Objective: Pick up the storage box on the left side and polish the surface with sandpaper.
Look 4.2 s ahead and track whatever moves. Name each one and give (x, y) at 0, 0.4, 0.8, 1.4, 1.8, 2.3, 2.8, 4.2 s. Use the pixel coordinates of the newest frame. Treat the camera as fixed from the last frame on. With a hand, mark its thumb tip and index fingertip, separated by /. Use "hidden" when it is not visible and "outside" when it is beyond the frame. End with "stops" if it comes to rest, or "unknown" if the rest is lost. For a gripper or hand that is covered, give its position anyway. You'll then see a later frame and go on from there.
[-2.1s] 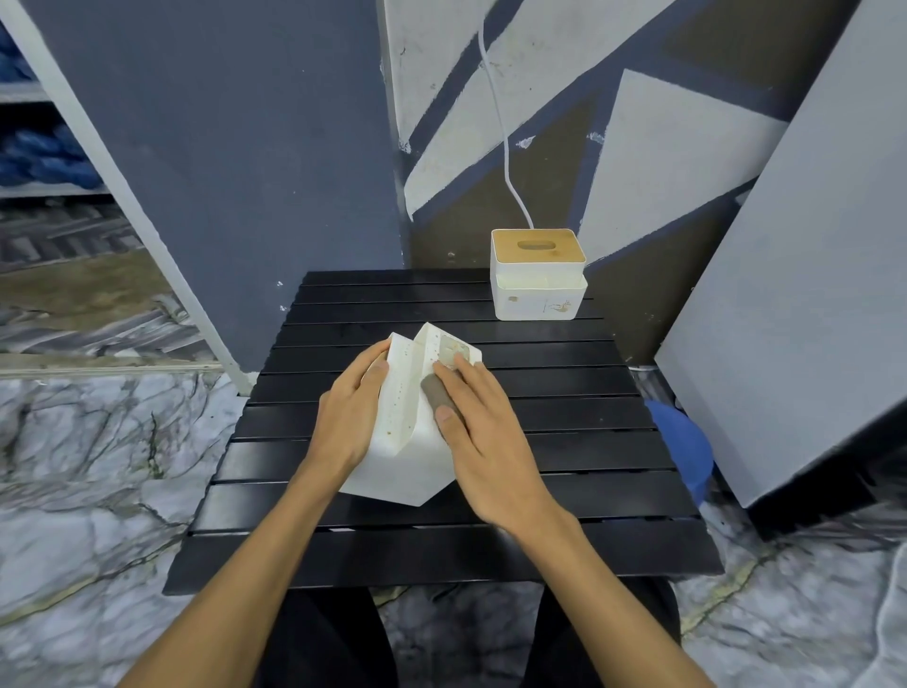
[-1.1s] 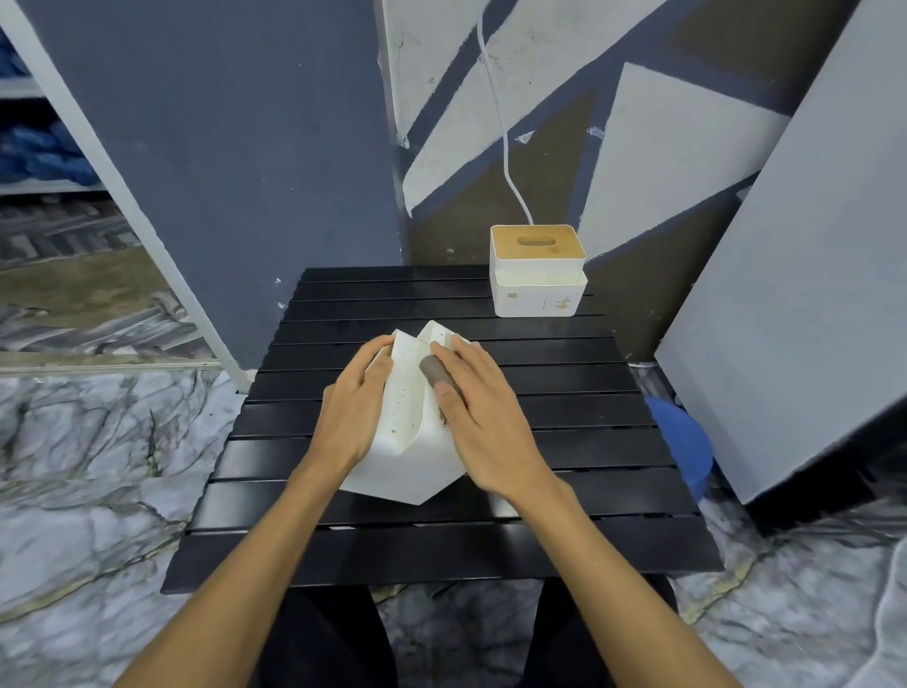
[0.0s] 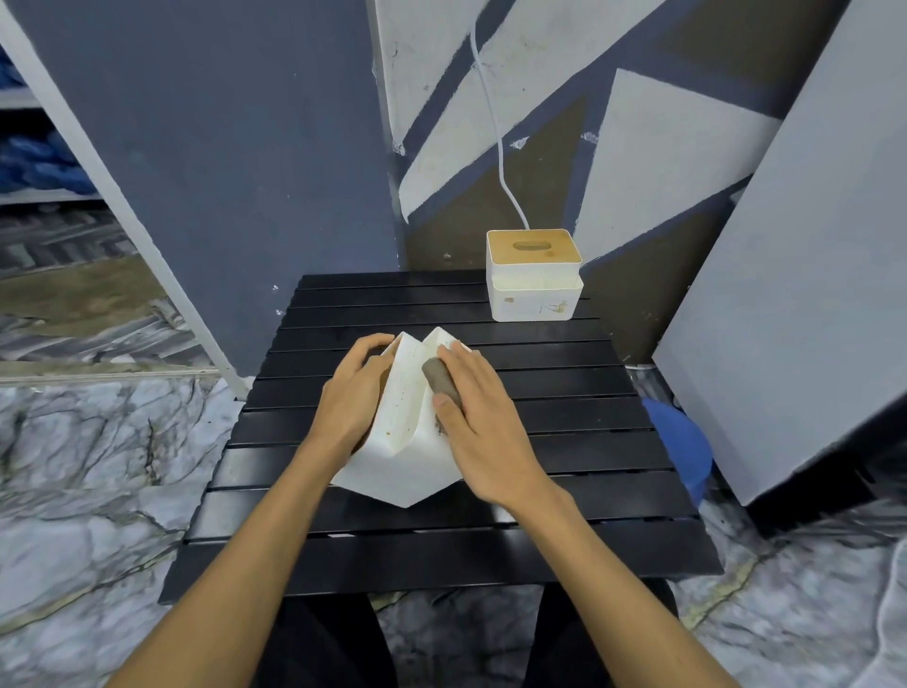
white storage box with wooden lid: (405, 423) (399, 419) (400, 419) (409, 420) (412, 420) (419, 420) (433, 423) (402, 438)
gray-brown sanding cloth: (441, 380) (443, 360) (439, 354) (454, 355) (464, 351) (461, 337) (490, 368) (449, 401)
left hand: (389, 348)/(401, 337) (382, 343)/(397, 332) (377, 343)/(391, 336) (386, 342)/(398, 331) (387, 344)/(400, 332) (393, 344)/(404, 331) (413, 344)/(425, 332) (419, 385)/(416, 357)
right hand: (441, 391)/(444, 345) (443, 362)/(442, 327) (441, 355)/(438, 324) (457, 356)/(452, 328) (467, 351)/(458, 329) (467, 330)/(445, 321) (463, 316)/(448, 323) (462, 393)/(454, 376)

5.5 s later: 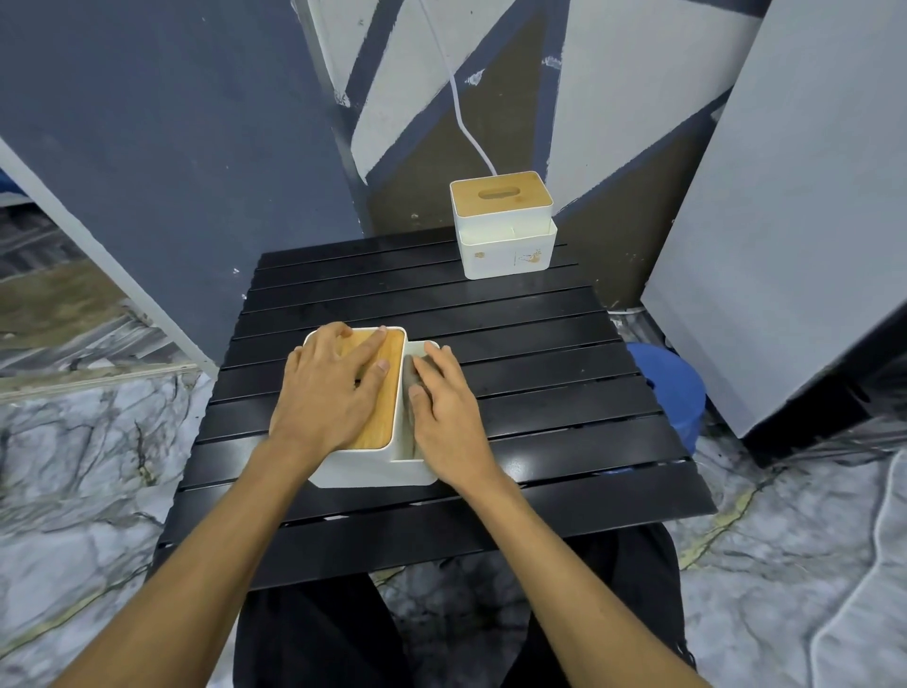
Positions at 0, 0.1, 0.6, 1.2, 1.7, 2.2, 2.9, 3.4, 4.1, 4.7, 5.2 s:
gray-brown sanding cloth: (412, 389) (413, 369) (409, 387) (408, 398) (408, 427) (400, 445) (416, 398) (408, 399) (408, 367) (422, 405) (415, 411)
right hand: (416, 378)/(412, 352) (418, 362)/(415, 337) (418, 381)/(412, 355) (416, 397)/(411, 372) (415, 423)/(407, 400) (406, 432)/(400, 398) (414, 403)/(408, 397) (407, 409)/(400, 390) (412, 363)/(406, 345) (413, 424)/(415, 398) (411, 426)/(407, 426)

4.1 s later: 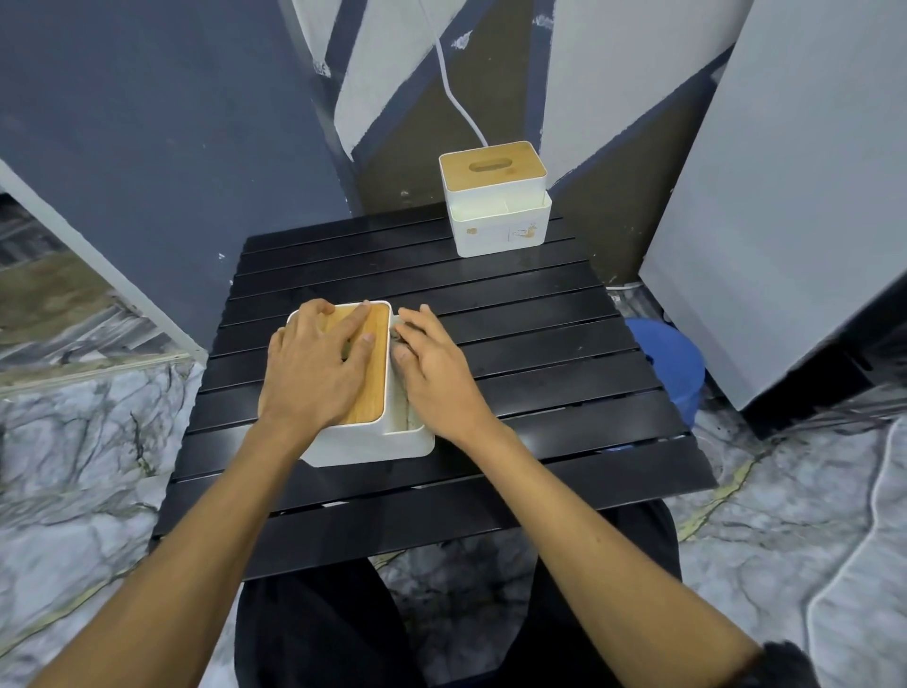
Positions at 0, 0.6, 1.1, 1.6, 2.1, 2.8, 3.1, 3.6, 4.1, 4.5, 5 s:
white storage box with wooden lid: (361, 387) (361, 387) (362, 386) (363, 386) (364, 387) (375, 383) (376, 383) (349, 376) (344, 362) (330, 342) (311, 299)
gray-brown sanding cloth: (400, 349) (415, 388) (409, 394) (413, 407) (414, 387) (483, 402) (477, 399) (504, 423) stops
left hand: (362, 329)/(360, 304) (363, 328)/(357, 305) (366, 328)/(360, 302) (367, 327)/(361, 300) (368, 330)/(360, 304) (382, 328)/(382, 301) (384, 328)/(382, 297) (407, 414)/(391, 363) (352, 434)/(340, 364) (290, 404)/(278, 348) (270, 349)/(263, 301)
right hand: (404, 345)/(397, 326) (406, 408)/(407, 381) (405, 409)/(400, 410) (417, 407)/(399, 390) (415, 390)/(403, 365) (478, 420)/(480, 381) (465, 406)/(474, 371) (400, 359)/(384, 312) (389, 391)/(374, 331) (368, 371)/(356, 323) (342, 322)/(337, 280)

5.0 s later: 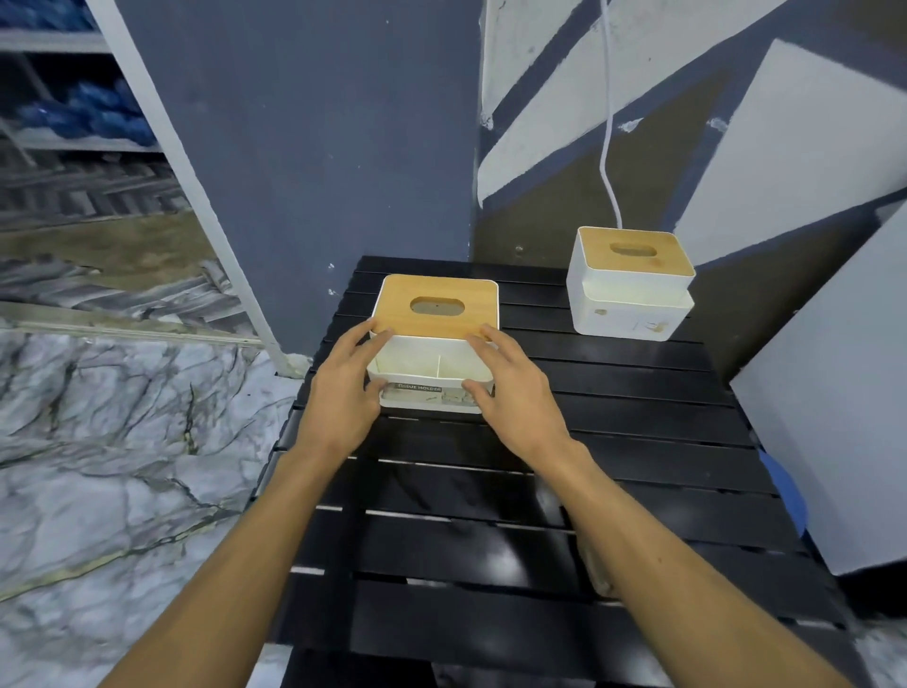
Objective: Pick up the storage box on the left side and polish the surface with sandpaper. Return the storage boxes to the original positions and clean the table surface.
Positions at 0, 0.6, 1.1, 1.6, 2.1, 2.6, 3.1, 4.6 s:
white storage box with wooden lid: (434, 345) (431, 288) (433, 267) stops
gray-brown sanding cloth: (588, 550) (588, 550) (588, 550) (588, 550) (588, 550) (580, 514) (453, 489) (472, 468)
left hand: (379, 384)/(387, 334) (384, 319)/(387, 275) (387, 297)/(391, 255) (387, 296)/(390, 255) (387, 324)/(377, 278) (377, 464)/(380, 431) (369, 458)/(377, 430) (357, 454)/(365, 425)
right hand: (466, 380)/(470, 335) (460, 319)/(462, 277) (460, 294)/(461, 256) (459, 294)/(462, 258) (497, 338)/(501, 304) (569, 534)/(574, 481) (468, 520)/(464, 480) (481, 493)/(476, 448)

